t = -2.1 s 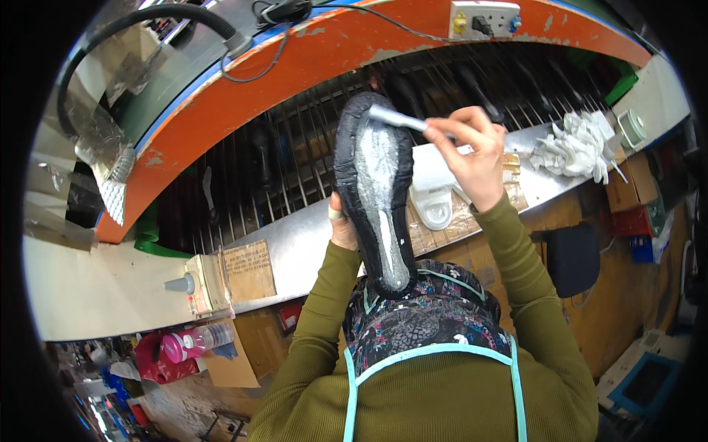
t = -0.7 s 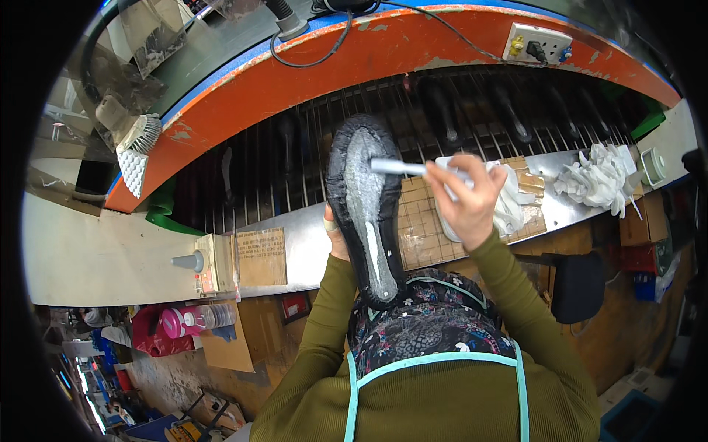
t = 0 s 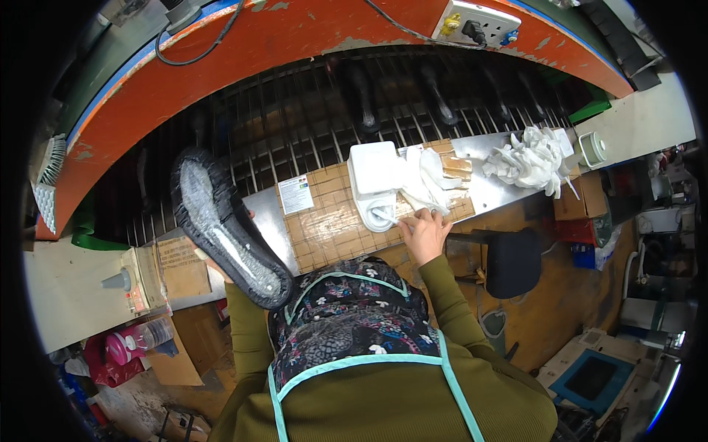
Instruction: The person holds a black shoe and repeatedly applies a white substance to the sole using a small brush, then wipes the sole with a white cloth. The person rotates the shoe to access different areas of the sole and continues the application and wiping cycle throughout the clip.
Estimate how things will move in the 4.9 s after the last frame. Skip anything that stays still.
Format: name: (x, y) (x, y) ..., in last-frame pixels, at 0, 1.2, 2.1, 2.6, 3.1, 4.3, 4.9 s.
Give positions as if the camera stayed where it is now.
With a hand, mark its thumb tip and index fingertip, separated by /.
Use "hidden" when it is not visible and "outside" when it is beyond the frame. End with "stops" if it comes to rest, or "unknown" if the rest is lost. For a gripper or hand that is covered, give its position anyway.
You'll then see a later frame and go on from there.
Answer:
black shoe on a last: (225, 229) (246, 232) (252, 222) (307, 202) (378, 164) (413, 170) (359, 202)
white sole-shaped cloth piece: hidden hidden hidden (433, 182) (419, 181) (457, 316) (370, 226)
left hand: (185, 241)/(210, 200) (201, 245)/(229, 203) (204, 232)/(237, 191) (288, 194)/(329, 176) (409, 183)/(418, 155) (370, 137)/(422, 143) (299, 194)/(353, 154)
right hand: (404, 225)/(407, 223) (431, 161)/(433, 158) (449, 215)/(449, 215) (451, 169)/(454, 167) (433, 182)/(433, 178) (472, 306)/(470, 301) (381, 159)/(384, 146)

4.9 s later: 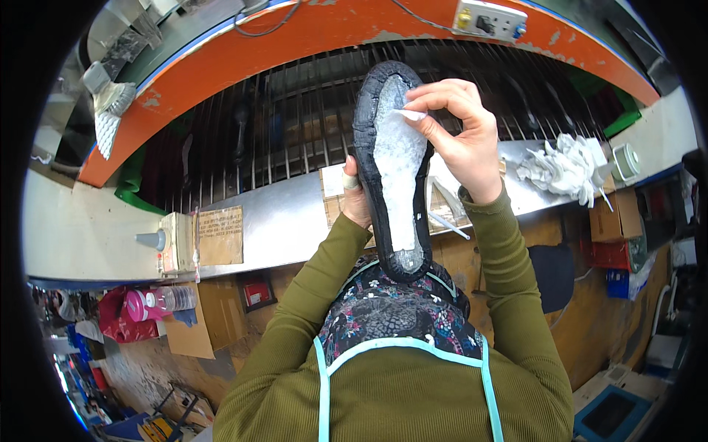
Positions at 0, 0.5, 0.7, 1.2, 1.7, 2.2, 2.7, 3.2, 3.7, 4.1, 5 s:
black shoe on a last: (394, 171) (337, 134) (341, 133) (331, 170) (338, 180) (313, 188) (311, 187) (344, 167) (307, 177) (293, 163) (227, 127)
small white glue brush: (447, 224) (447, 224) (447, 224) (438, 219) (430, 214) (442, 209) (442, 212) (426, 170) (397, 218) (376, 156) (347, 147)
white sole-shaped cloth piece: (399, 177) (363, 156) (367, 158) (353, 162) (348, 168) (316, 172) (320, 172) (360, 163) (345, 157) (331, 158) (299, 170)
left hand: (341, 152)/(392, 134) (309, 152)/(365, 130) (313, 156)/(365, 135) (307, 156)/(362, 142) (301, 168)/(351, 157) (279, 184)/(346, 171) (274, 180)/(319, 157) (311, 163)/(357, 153) (294, 163)/(346, 149) (276, 161)/(329, 142) (256, 181)/(298, 161)
right hand: (410, 119)/(413, 108) (366, 101)/(372, 81) (366, 84)/(381, 49) (388, 233)/(359, 205) (424, 223)/(430, 211) (445, 212)/(447, 210) (445, 211)/(447, 215) (438, 174)/(439, 164) (404, 217)/(401, 203) (388, 164)/(389, 149) (343, 144)/(343, 131)

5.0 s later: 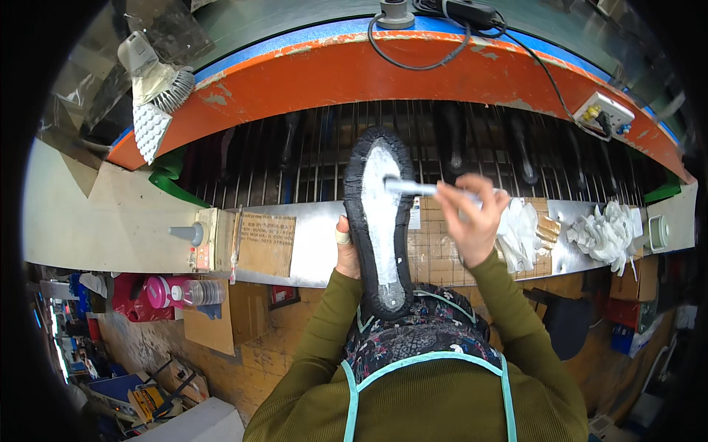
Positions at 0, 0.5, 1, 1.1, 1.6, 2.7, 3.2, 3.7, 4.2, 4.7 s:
black shoe on a last: (381, 221) (359, 169) (356, 155) stops
small white glue brush: (428, 190) (458, 227) hidden hidden hidden (492, 259) (492, 260) (543, 266) (522, 256) (552, 196)
black shoe on a teal last: (450, 138) (450, 138) (446, 155) (444, 157) (446, 149) (334, 275) (358, 276) (466, 247) (487, 270) (489, 269)
left hand: (335, 217)/(375, 195) (341, 186)/(376, 189) (359, 166)/(365, 159) (356, 164)/(365, 157) (340, 174)/(360, 184) (380, 306)/(349, 235) (394, 285)/(347, 228) (460, 245)/(442, 237) (473, 270)/(477, 273) (472, 276)/(479, 282)
right hand: (438, 199)/(442, 186) (460, 232)/(457, 230) (435, 157)/(459, 155) (429, 163)/(462, 154) (440, 144)/(469, 133) (498, 264)/(499, 263) (497, 263)/(494, 268) (550, 282)/(560, 275) (527, 268)/(529, 255) (552, 210)/(560, 196)

